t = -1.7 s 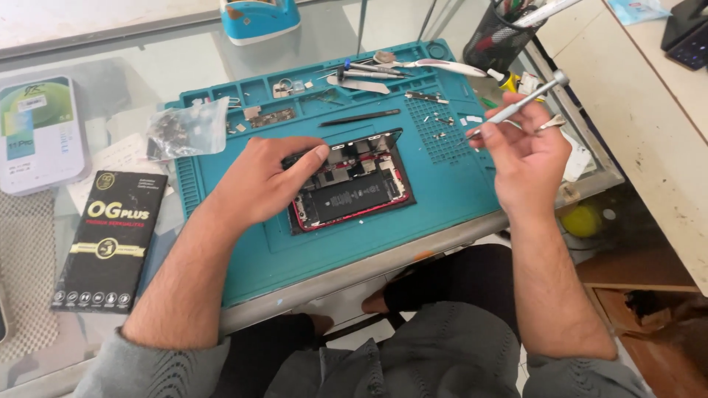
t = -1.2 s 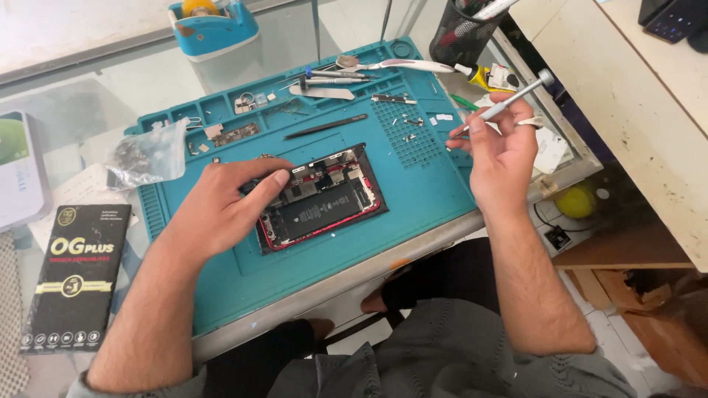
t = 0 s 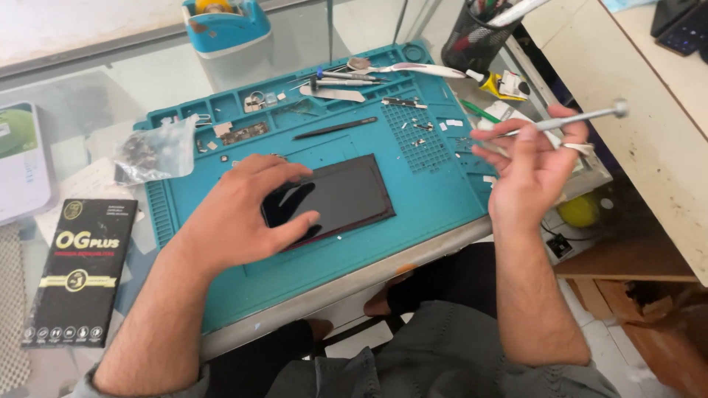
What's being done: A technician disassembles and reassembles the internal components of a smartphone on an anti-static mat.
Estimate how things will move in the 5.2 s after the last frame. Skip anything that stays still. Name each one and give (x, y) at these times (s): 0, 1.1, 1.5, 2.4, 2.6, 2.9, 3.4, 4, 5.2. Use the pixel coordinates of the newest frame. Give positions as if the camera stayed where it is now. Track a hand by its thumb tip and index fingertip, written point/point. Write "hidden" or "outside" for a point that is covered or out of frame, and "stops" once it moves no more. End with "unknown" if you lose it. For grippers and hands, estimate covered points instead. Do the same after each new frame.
silver precision screwdriver: (550, 124) (595, 138) (595, 135) (578, 135) (565, 134) (558, 133) (508, 125) (388, 29) (385, 49)
clump of tiny screws: hidden (280, 161) (285, 152) (272, 145) (270, 145) (270, 145) (275, 142) hidden (272, 140)
clear plastic bag of parts: (155, 153) (155, 153) (155, 153) (155, 153) (155, 153) (155, 153) (155, 153) (155, 153) (183, 143)
left hand: (313, 218)/(312, 179) (273, 172)/(277, 155) (268, 159)/(276, 154) (263, 149)/(265, 142) (261, 149)/(265, 142) (262, 150)/(264, 136) (265, 149)/(270, 142) (296, 170)/(299, 162) (214, 154)/(173, 110)
right hand: (529, 125)/(547, 112) (573, 140)/(585, 130) (572, 137)/(584, 128) (561, 133)/(575, 123) (551, 133)/(567, 123) (540, 133)/(558, 121) (481, 126)/(483, 115) (379, 50)/(377, 40) (374, 67)/(369, 62)

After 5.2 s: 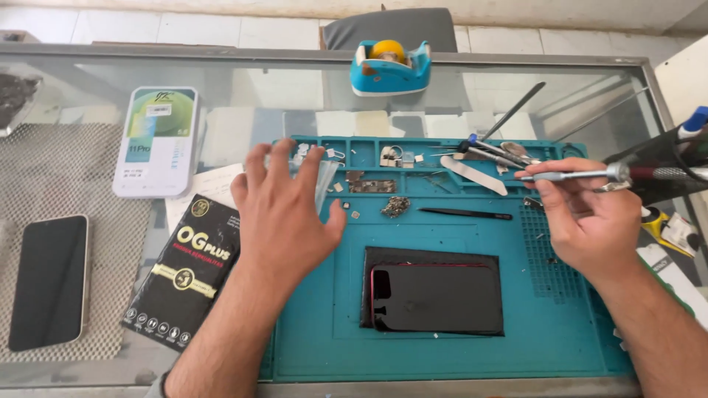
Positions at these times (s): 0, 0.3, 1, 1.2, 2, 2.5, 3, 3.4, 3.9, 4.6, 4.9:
silver precision screwdriver: (570, 175) (571, 174) (571, 174) (577, 172) (517, 166) (504, 170) (512, 168) stops
clump of tiny screws: (395, 207) (395, 207) (395, 207) (395, 207) (395, 204) (393, 200) (392, 207) (387, 204) (403, 197) (412, 231) (411, 228)
black tweezers: (467, 213) (467, 213) (467, 213) (467, 213) (467, 213) (467, 213) (467, 213) (445, 207) (504, 200) (470, 210) (457, 212)
clear plastic bag of parts: (310, 180) (280, 144) (255, 126) (269, 143) (297, 187) stops
left hand: (337, 205)/(316, 151) (266, 162)/(269, 139) (240, 132)/(242, 124) (264, 143)/(263, 139) (396, 221)/(398, 197) (388, 214)/(393, 191) (389, 214)/(399, 192) (391, 218)/(393, 201) (402, 211)/(409, 188) (397, 223)/(407, 197) (397, 227)/(408, 198)
right hand: (540, 179)/(534, 171) (537, 178)/(534, 170) (535, 180)/(533, 171) (540, 177)/(540, 169) (525, 178)/(516, 154) (520, 183)/(515, 168) (637, 156)/(641, 139) (446, 221)/(448, 211) (496, 203)/(484, 192) (468, 210)/(460, 193) (446, 222)/(447, 206)

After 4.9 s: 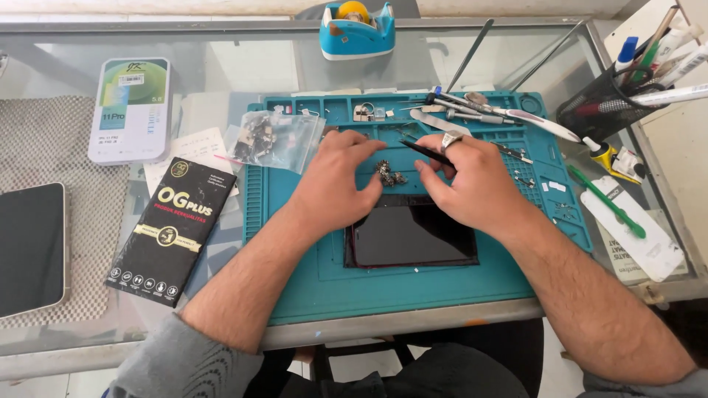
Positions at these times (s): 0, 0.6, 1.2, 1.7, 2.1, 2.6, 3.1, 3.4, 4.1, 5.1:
clump of tiny screws: (388, 175) (375, 161) (398, 151) (400, 145) (397, 145) (395, 143) (395, 147) stops
black tweezers: (429, 154) (433, 153) (434, 162) (441, 156) (428, 148) (421, 147) (431, 140) (424, 142) (421, 147) (447, 157)
left hand: (375, 174)/(383, 146) (382, 162)/(382, 153) (392, 165)/(398, 135) (392, 163)/(396, 125) (392, 162)/(391, 127) (393, 160)/(388, 125) (395, 163)/(389, 132) (393, 164)/(387, 134) (395, 166)/(389, 136) (393, 167)/(389, 140)
right hand: (420, 163)/(419, 148) (421, 159)/(416, 144) (410, 161)/(410, 144) (420, 160)/(425, 132) (427, 149)/(422, 137) (432, 147)/(423, 138) (439, 140)/(427, 128) (438, 141)/(430, 131) (433, 146)/(423, 139) (430, 149)/(422, 141)

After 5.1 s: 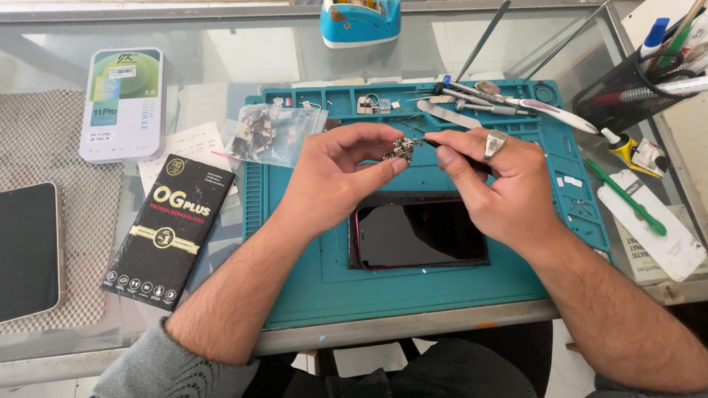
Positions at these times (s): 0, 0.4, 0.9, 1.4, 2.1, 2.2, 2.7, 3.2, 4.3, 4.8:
silver precision screwdriver: (489, 107) (489, 107) (489, 107) (489, 107) (489, 107) (489, 107) (476, 111) (467, 111) (638, 256) (632, 244)
clump of tiny screws: (402, 149) (396, 147) (392, 146) (391, 143) (370, 158) stops
black tweezers: (459, 156) (508, 168) (558, 251) (570, 248) (493, 114) (482, 109) (484, 121) stops
left hand: (401, 167)/(396, 137) (396, 161)/(396, 140) (393, 161)/(390, 140) (391, 158)/(388, 137) (368, 169)/(379, 150) (370, 174)/(379, 149) (416, 276)/(413, 193) (416, 273)/(412, 202) (427, 215)/(409, 216) (426, 214)/(412, 215)
right hand: (440, 147)/(432, 139) (503, 169)/(488, 162) (539, 245)/(521, 234) (548, 245)/(534, 231) (503, 130)/(486, 126) (493, 116)/(474, 108) (491, 97)/(494, 100) (480, 103)/(474, 113) (608, 241)/(667, 213) (568, 237)/(661, 205)

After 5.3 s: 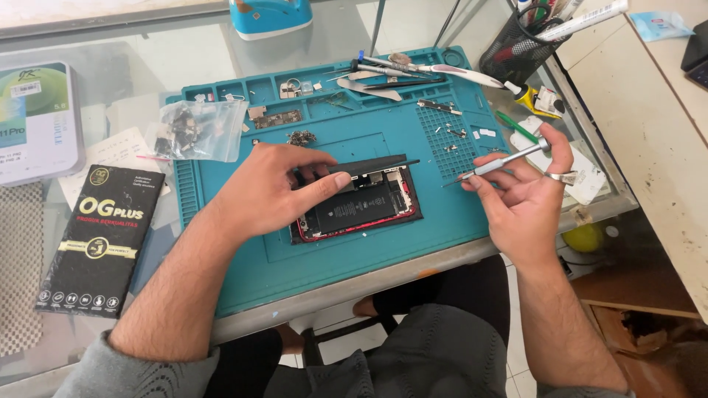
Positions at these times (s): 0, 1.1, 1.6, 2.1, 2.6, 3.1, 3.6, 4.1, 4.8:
silver precision screwdriver: (500, 163) (498, 151) (498, 152) (496, 153) (464, 161) (347, 172) (343, 173) (330, 181) (318, 178)
left hand: (345, 177)/(338, 182) (343, 170)/(338, 177) (342, 170)/(336, 180) (342, 167)/(336, 182) (340, 159)/(334, 175) (337, 151)/(323, 182) (336, 149)/(322, 183) (335, 150)/(331, 178) (335, 149)/(327, 180)
right hand: (475, 177)/(534, 131) (474, 166)/(536, 120) (476, 166)/(538, 120) (474, 168)/(537, 120) (450, 177)/(521, 121) (367, 183)/(391, 127) (364, 185)/(385, 129) (355, 188)/(361, 154) (359, 177)/(357, 144)

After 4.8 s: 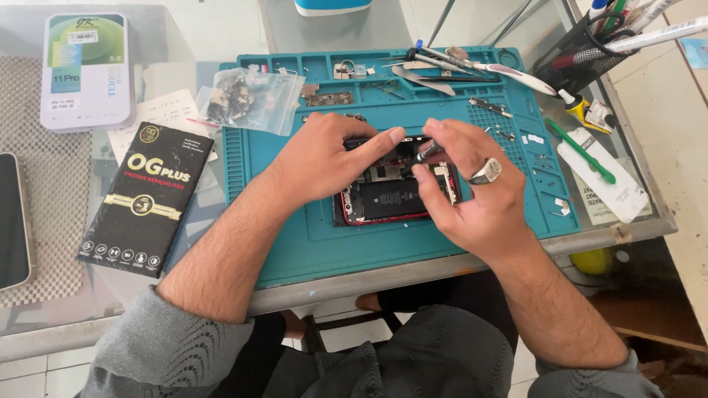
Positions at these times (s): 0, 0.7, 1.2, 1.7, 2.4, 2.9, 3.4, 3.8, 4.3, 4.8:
silver precision screwdriver: (427, 153) (428, 151) (426, 152) (431, 151) (600, 136) (513, 76) (402, 49) (417, 49) (392, 109) (398, 99)
clump of tiny screws: (356, 117) (356, 117) (356, 117) (356, 117) (356, 117) (356, 117) (356, 117) (352, 121) (341, 81) (346, 69)
black tweezers: (455, 78) (455, 78) (455, 78) (455, 78) (455, 78) (455, 78) hidden hidden hidden (437, 75)
left hand: (400, 133)/(379, 164) (399, 133)/(383, 162) (400, 132)/(381, 164) (399, 133)/(384, 158) (408, 172)/(381, 172) (396, 233)/(376, 176) (316, 133)/(335, 98) (345, 135)/(348, 99) (339, 95)/(334, 79) (339, 78)/(337, 71)
right hand: (421, 164)/(430, 130) (411, 165)/(433, 132) (410, 172)/(436, 129) (416, 170)/(453, 123) (567, 143)/(605, 108) (486, 93)/(478, 80) (383, 66)/(379, 59) (398, 61)/(397, 55) (402, 120)/(402, 111) (450, 75)/(446, 67)

